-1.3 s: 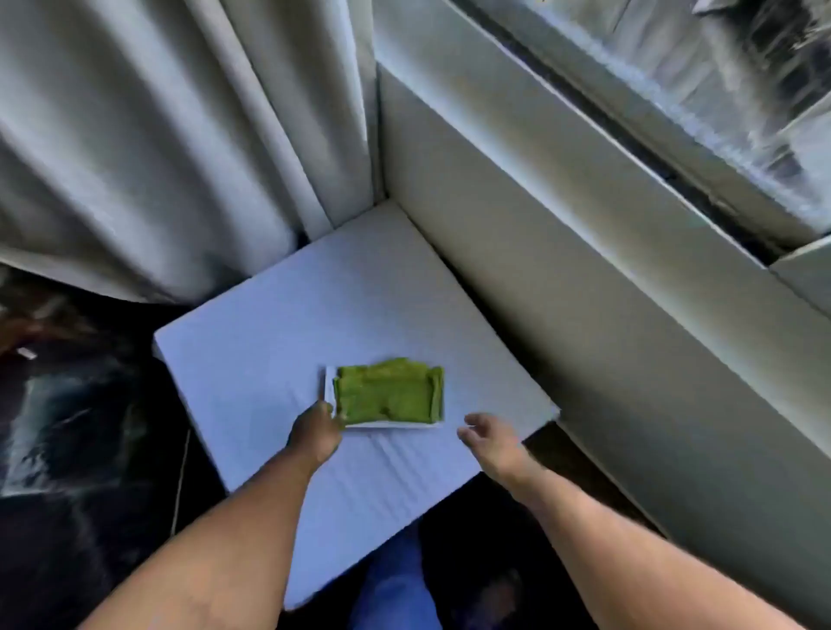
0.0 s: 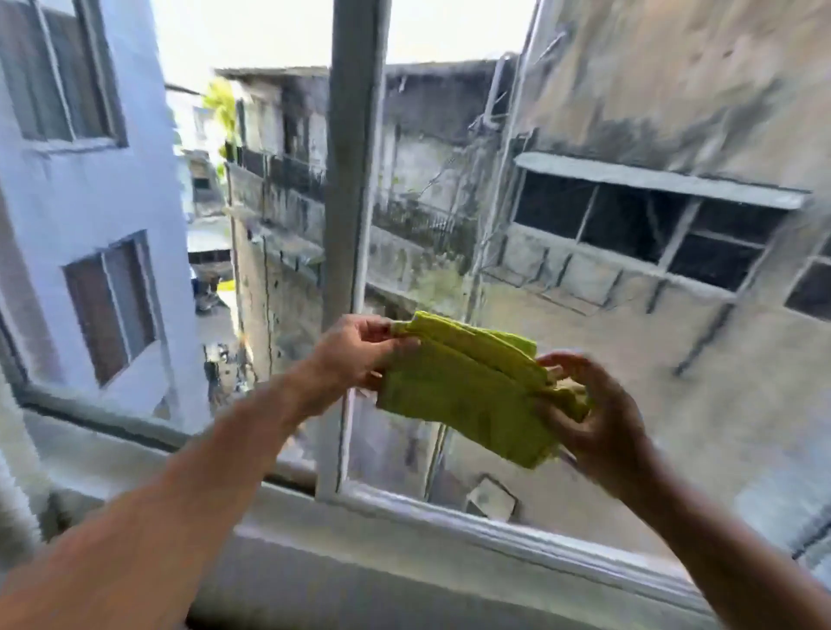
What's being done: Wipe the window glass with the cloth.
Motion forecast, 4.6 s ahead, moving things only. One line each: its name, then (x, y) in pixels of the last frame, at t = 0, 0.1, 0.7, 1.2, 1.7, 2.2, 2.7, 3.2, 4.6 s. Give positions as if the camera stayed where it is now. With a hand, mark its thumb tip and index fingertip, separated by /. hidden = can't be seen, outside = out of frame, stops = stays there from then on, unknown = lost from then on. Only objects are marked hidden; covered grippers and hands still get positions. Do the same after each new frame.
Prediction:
green folded cloth: (467, 387) (585, 288) (660, 149) outside outside (666, 159) (573, 192) (704, 119) outside
left hand: (414, 344)/(417, 342) (514, 241)/(510, 237) outside outside outside outside outside outside outside
right hand: (527, 405)/(534, 366) (673, 315)/(679, 265) (620, 202)/(621, 122) outside outside (636, 131)/(659, 61) (525, 202)/(528, 127) (664, 88)/(708, 6) (762, 259)/(778, 201)

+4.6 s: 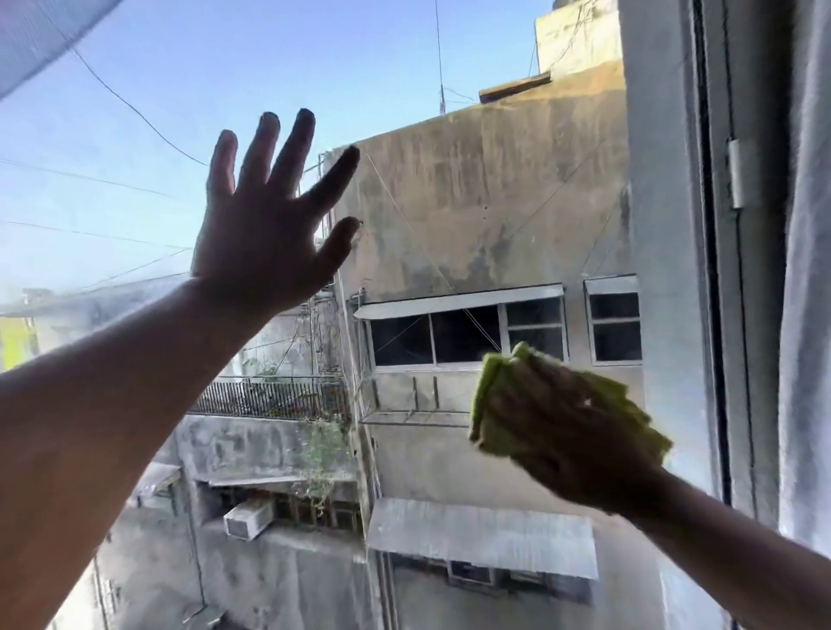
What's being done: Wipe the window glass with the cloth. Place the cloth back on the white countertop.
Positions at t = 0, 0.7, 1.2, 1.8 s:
green folded cloth: (561, 416) (651, 202) (375, 407) outside
left hand: (349, 220)/(342, 149) (348, 215)/(340, 151) (296, 342)/(280, 301) outside
right hand: (507, 437)/(488, 384) (609, 173)/(643, 123) (339, 449)/(308, 391) outside/(239, 596)

